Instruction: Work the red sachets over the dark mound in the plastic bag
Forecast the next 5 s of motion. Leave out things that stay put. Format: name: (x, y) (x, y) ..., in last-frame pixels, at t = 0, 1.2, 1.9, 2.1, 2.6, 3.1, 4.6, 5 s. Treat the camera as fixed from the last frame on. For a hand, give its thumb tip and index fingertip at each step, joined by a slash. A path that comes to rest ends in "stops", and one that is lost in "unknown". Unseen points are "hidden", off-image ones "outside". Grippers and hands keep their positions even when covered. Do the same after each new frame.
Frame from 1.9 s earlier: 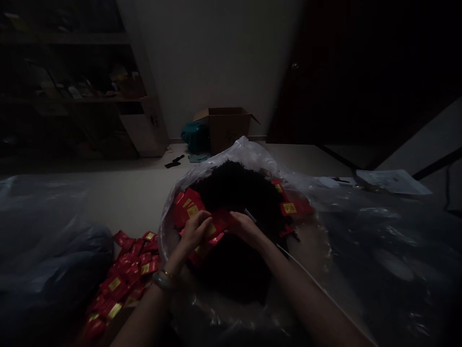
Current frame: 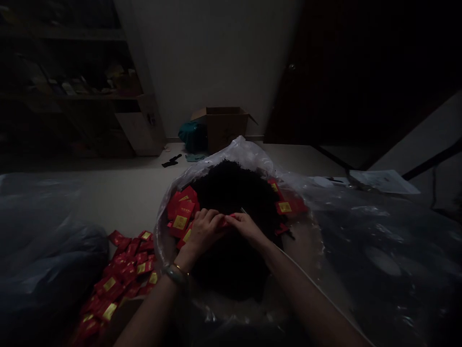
red sachet with gold label: (224, 222) (221, 218) (224, 221) (224, 221) (213, 215) (212, 212) (218, 219) (217, 217)
left hand: (225, 226)/(223, 217) (209, 226)/(210, 208) (221, 229)/(223, 212) (219, 229)/(222, 213) (212, 223)/(213, 207) (214, 220)/(211, 206) (216, 227)/(217, 213) (216, 227)/(216, 210)
right hand: (222, 217)/(223, 222) (236, 201)/(231, 214) (237, 200)/(221, 220) (235, 201)/(219, 220) (248, 196)/(232, 202) (224, 251)/(217, 227) (228, 217)/(227, 207) (236, 205)/(229, 198)

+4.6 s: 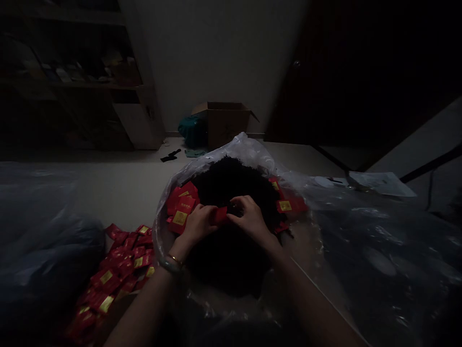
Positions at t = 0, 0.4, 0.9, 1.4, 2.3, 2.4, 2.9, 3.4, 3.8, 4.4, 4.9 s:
right hand: (229, 214)/(228, 204) (237, 202)/(230, 195) (228, 236)/(221, 223) (231, 214)/(228, 208) (227, 209)/(221, 203) (229, 208)/(221, 199) (228, 211)/(219, 210) (226, 212)/(223, 213) (233, 211)/(228, 212) (232, 212)/(224, 208) (227, 222)/(224, 218)

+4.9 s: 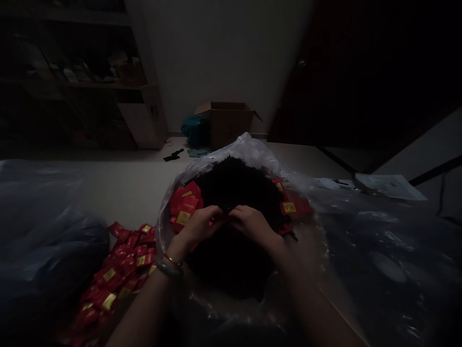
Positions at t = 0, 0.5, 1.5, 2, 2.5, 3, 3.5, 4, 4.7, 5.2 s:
red sachet with gold label: (224, 221) (230, 211) (228, 224) (225, 229) (222, 223) (221, 222) (225, 231) (225, 233) (226, 234) (226, 238)
black corded heat sealer: hidden hidden hidden hidden (257, 224) (256, 208) (244, 216) stops
left hand: (222, 221)/(224, 216) (227, 231)/(222, 235) (228, 214)/(230, 213) (234, 221)/(233, 220) (233, 221)/(228, 216) (233, 221)/(228, 215) (237, 229)/(234, 224) (238, 230)/(234, 220) (238, 228)/(234, 222) (227, 209)/(227, 208)
right hand: (230, 223)/(228, 219) (242, 201)/(240, 205) (232, 213)/(229, 213) (232, 207)/(232, 209) (247, 227)/(251, 217) (248, 212)/(249, 196) (236, 221)/(231, 211) (236, 220)/(230, 210) (239, 219)/(233, 209) (237, 221)/(231, 213)

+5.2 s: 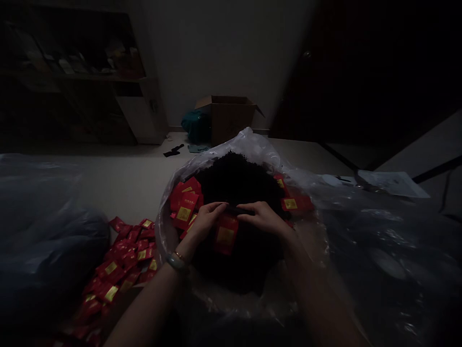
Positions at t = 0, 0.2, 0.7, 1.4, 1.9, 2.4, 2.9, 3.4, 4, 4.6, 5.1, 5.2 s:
red sachet with gold label: (226, 234) (226, 235) (225, 235) (224, 234) (228, 229) (226, 231) (234, 207) (202, 185) (169, 224) stops
red sachet with gold label: hidden hidden hidden hidden hidden hidden (199, 218) (214, 219) (224, 224) (224, 209) (228, 215) (228, 215)
black corded heat sealer: (245, 212) (245, 212) (245, 213) (244, 212) (255, 213) (253, 221) (255, 227) hidden hidden hidden hidden hidden
left hand: (227, 205)/(227, 204) (227, 205)/(228, 205) (227, 205)/(228, 205) (232, 215)/(231, 204) (227, 206)/(227, 209) (226, 204)/(224, 215) (205, 208)/(202, 205) (217, 212)/(218, 213) (227, 214)/(227, 211) (227, 207)/(224, 207) (220, 205)/(223, 200) (219, 205)/(221, 201)
right hand: (237, 217)/(232, 209) (237, 217)/(231, 209) (236, 218)/(231, 209) (236, 216)/(231, 209) (245, 212)/(248, 209) (241, 213)/(243, 212) (247, 194)/(248, 197) (234, 203)/(230, 193) (230, 211)/(224, 200) (230, 210)/(227, 198) (232, 210)/(224, 204) (233, 210)/(225, 205)

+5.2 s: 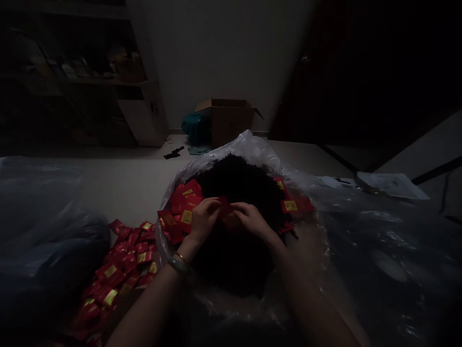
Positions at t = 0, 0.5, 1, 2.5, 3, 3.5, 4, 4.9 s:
red sachet with gold label: (228, 217) (229, 219) (226, 218) (227, 211) (227, 209) (228, 208) (228, 213) (216, 203)
left hand: (220, 207)/(222, 203) (218, 205)/(220, 199) (220, 207)/(225, 208) (218, 205)/(222, 205) (222, 217)/(225, 200) (220, 215)/(226, 199) (220, 219)/(228, 205) (220, 213)/(212, 189)
right hand: (233, 212)/(225, 207) (233, 210)/(226, 208) (231, 216)/(222, 196) (232, 209)/(227, 209) (237, 200)/(228, 208) unknown

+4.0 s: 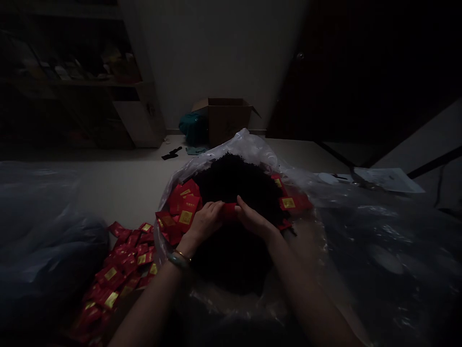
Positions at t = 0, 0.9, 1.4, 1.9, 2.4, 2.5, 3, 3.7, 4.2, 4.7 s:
red sachet with gold label: (226, 212) (214, 203) (212, 205) (215, 207) (222, 210) (222, 212) (225, 217) stops
left hand: (218, 219)/(225, 205) (218, 212)/(209, 189) (207, 209)/(210, 190) (207, 204)/(212, 193) (214, 205)/(217, 204) (217, 206)/(220, 206) (222, 212)/(228, 211) (226, 212)/(228, 213) (224, 210)/(227, 212) (220, 206)/(222, 206)

